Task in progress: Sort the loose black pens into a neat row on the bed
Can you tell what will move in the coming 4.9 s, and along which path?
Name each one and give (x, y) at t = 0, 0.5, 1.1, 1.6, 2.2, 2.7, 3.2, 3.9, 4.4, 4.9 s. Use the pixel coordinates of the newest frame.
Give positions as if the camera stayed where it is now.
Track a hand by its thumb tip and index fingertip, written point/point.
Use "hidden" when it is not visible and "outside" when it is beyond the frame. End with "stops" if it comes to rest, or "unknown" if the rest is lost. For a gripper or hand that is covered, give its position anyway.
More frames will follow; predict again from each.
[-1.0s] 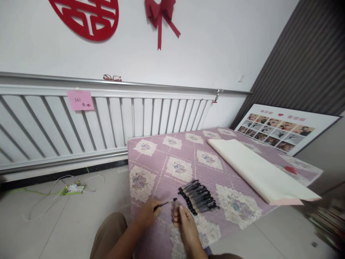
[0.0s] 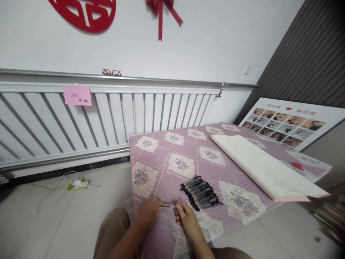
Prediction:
left hand: (161, 206)/(163, 208) (167, 210)/(168, 207) (169, 209)/(169, 210) (168, 208)/(169, 209) (168, 208)/(169, 209) (168, 208)/(169, 209) (167, 207)/(169, 207) (167, 208)/(169, 207) (168, 209)/(169, 209) (168, 211)/(169, 210)
right hand: (175, 204)/(177, 211) (174, 210)/(175, 210) (174, 206)/(175, 213) (174, 205)/(175, 212) (173, 207)/(175, 206) (174, 207)/(175, 211) (176, 206)/(176, 205) (174, 208)/(174, 207) (173, 210)/(172, 208) (173, 211)/(172, 211)

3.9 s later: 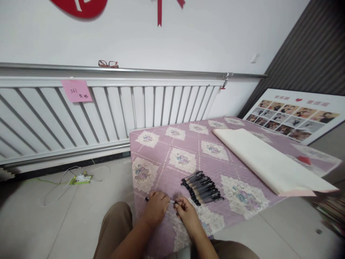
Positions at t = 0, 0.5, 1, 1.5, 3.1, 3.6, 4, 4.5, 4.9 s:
black gel pen: (162, 201) (162, 201) (161, 202) (162, 202) (161, 200) (162, 200) (166, 192) (167, 192) (167, 198)
left hand: (168, 203)/(170, 202) (169, 204)/(170, 204) (169, 205)/(170, 205) (170, 205)/(170, 204) (169, 203)/(169, 203) (172, 203)/(169, 202) (166, 200)/(167, 193) (166, 186)/(170, 187) (168, 201)/(173, 202)

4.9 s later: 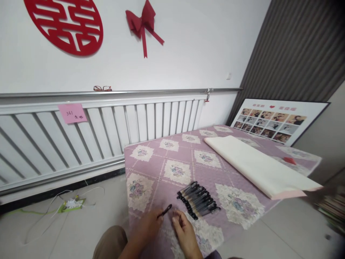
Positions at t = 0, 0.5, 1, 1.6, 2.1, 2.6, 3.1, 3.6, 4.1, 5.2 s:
black gel pen: (162, 214) (165, 222) (162, 221) (159, 219) (158, 217) (158, 218) (158, 219) (158, 218) stops
clear and black pen cap: (168, 208) (174, 218) (181, 215) (180, 218) (177, 217) (176, 219) (176, 219) (176, 217) (176, 218) (182, 216)
right hand: (173, 217)/(172, 213) (174, 215)/(173, 218) (180, 212)/(178, 215) (181, 212)/(179, 215) (171, 213)/(172, 220) (170, 216)/(169, 216) (170, 214)/(172, 222) (170, 213)/(174, 223) (170, 213)/(174, 222) (175, 212)/(175, 213)

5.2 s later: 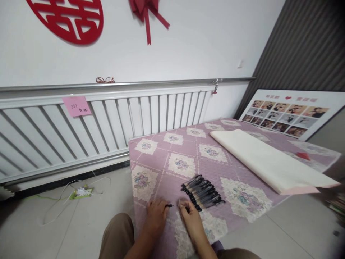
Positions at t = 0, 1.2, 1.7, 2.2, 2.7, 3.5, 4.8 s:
black gel pen: (161, 206) (148, 179) (146, 179) (148, 179) stops
clear and black pen cap: (187, 208) (182, 211) (163, 196) (160, 180) (157, 180) stops
left hand: (166, 207)/(169, 206) (150, 180)/(150, 175) (144, 186)/(143, 176) (144, 185)/(145, 176) (144, 185)/(145, 176) (144, 185)/(144, 177) (145, 185)/(146, 174)
right hand: (180, 204)/(180, 205) (176, 207)/(175, 205) (161, 195)/(158, 193) (158, 179)/(155, 176) (163, 179)/(161, 176) (188, 182)/(185, 178) (164, 208)/(160, 208)

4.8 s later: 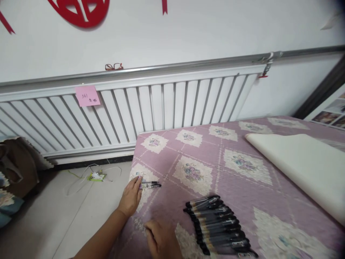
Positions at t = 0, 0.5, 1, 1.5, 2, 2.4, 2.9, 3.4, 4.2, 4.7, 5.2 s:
black gel pen: (201, 201) (201, 201) (201, 201) (201, 201) (201, 201) (201, 201) (201, 200) (200, 202) (204, 207) (201, 208) (198, 207)
clear and black pen cap: hidden hidden hidden hidden hidden hidden hidden hidden (221, 212) (247, 228) (226, 222)
left hand: (140, 190)/(142, 177) (139, 190)/(141, 177) (139, 190)/(140, 177) (139, 189)/(141, 176) (140, 189)/(141, 177) (138, 190)/(140, 178) (198, 201)/(199, 203) (197, 200)/(198, 202) (205, 208)/(207, 208) stops
right hand: (151, 231)/(145, 230) (154, 230)/(148, 227) (148, 227)/(143, 226) (150, 212)/(146, 211) (151, 202)/(147, 202) (150, 207)/(146, 205) (193, 209)/(188, 203) (196, 211)/(190, 206) (213, 208)/(212, 207) (241, 216)/(241, 220) (216, 210)/(214, 213)

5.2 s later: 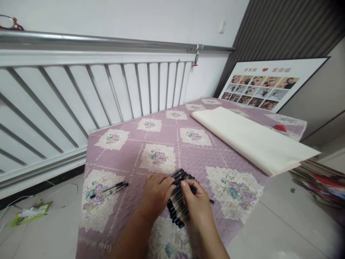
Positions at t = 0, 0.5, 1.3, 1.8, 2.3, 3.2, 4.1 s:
black gel pen: (168, 185) (161, 184) (110, 197) (108, 201) (109, 201) (110, 199) (111, 197)
clear and black pen cap: (191, 188) (183, 185) (130, 192) (127, 194) (128, 194) (132, 191) (130, 189)
left hand: (172, 184)/(174, 181) (165, 182)/(168, 181) (112, 196)/(116, 194) (109, 200)/(114, 199) (110, 200)/(113, 201) (106, 199)/(109, 201) (108, 199)/(112, 197)
right hand: (182, 181)/(181, 185) (173, 178)/(173, 182) (120, 189)/(122, 198) (117, 195)/(117, 195) (118, 194)/(119, 195) (125, 192)/(125, 190) (126, 191)/(123, 182)

